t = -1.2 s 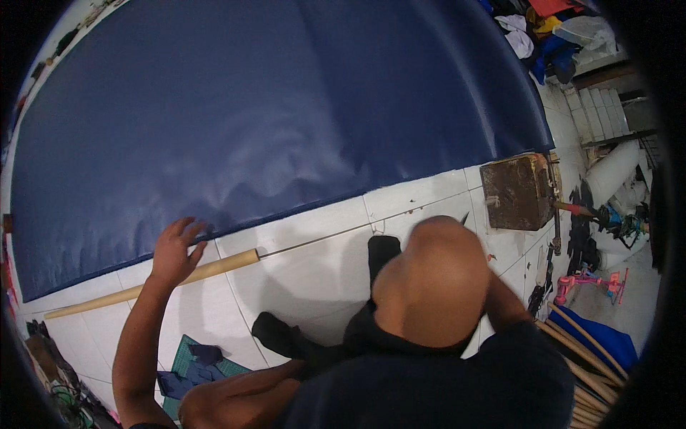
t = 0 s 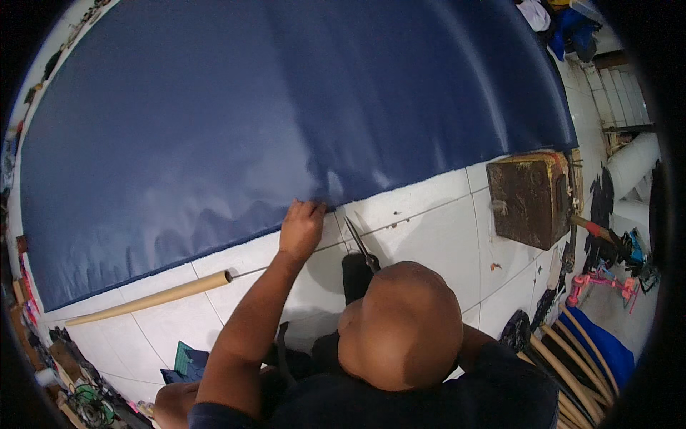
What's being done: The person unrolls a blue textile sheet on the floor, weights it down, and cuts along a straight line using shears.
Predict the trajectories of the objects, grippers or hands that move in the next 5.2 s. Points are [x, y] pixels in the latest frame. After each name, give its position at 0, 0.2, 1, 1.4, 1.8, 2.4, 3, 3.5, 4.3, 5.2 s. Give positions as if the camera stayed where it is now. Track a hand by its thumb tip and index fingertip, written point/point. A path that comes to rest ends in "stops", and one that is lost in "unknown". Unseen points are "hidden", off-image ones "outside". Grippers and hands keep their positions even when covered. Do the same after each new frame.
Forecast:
large black-handled shears: [361, 246] [359, 244] [346, 242] [346, 239] [344, 234] [326, 179] [301, 112] [283, 45] [273, 25] outside
left hand: [320, 218]/[323, 206] [322, 216]/[323, 206] [321, 218]/[324, 207] [321, 220]/[324, 207] [319, 223]/[325, 208] [318, 231]/[323, 212] [318, 239]/[324, 214] [324, 248]/[327, 220] [281, 71]/[253, 54] [292, 89]/[260, 71]
right hand: [381, 328]/[384, 329] [378, 335]/[380, 337] [368, 339]/[374, 343] [369, 330]/[376, 336] [348, 278]/[358, 286] [321, 203]/[331, 220] [291, 124]/[303, 150] [271, 52]/[285, 76] [262, 36]/[276, 54] [254, 4]/[265, 20]

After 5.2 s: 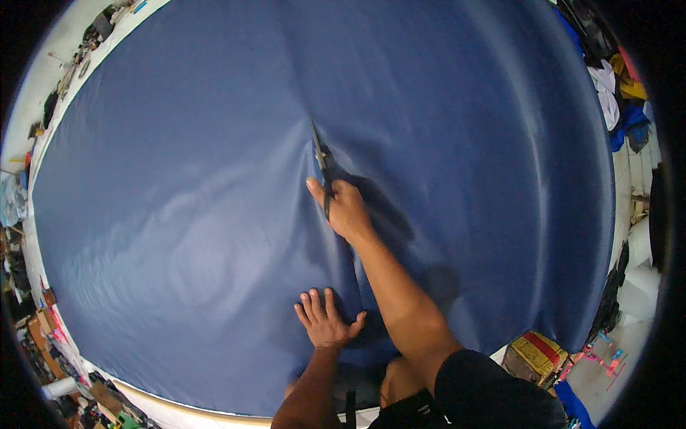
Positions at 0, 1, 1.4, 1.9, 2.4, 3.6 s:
large black-handled shears: [323, 160] [312, 108] [296, 61] outside outside [447, 199]
left hand: [362, 311]/[326, 290] [272, 98]/[245, 86] [274, 104]/[246, 89] [277, 112]/[249, 99] [280, 121]/[251, 107] [220, 133]/[203, 118]
right hand: [309, 183]/[325, 202] [295, 130]/[316, 146] [280, 75]/[298, 96] [262, 2]/[276, 21] outside [424, 220]/[456, 218]

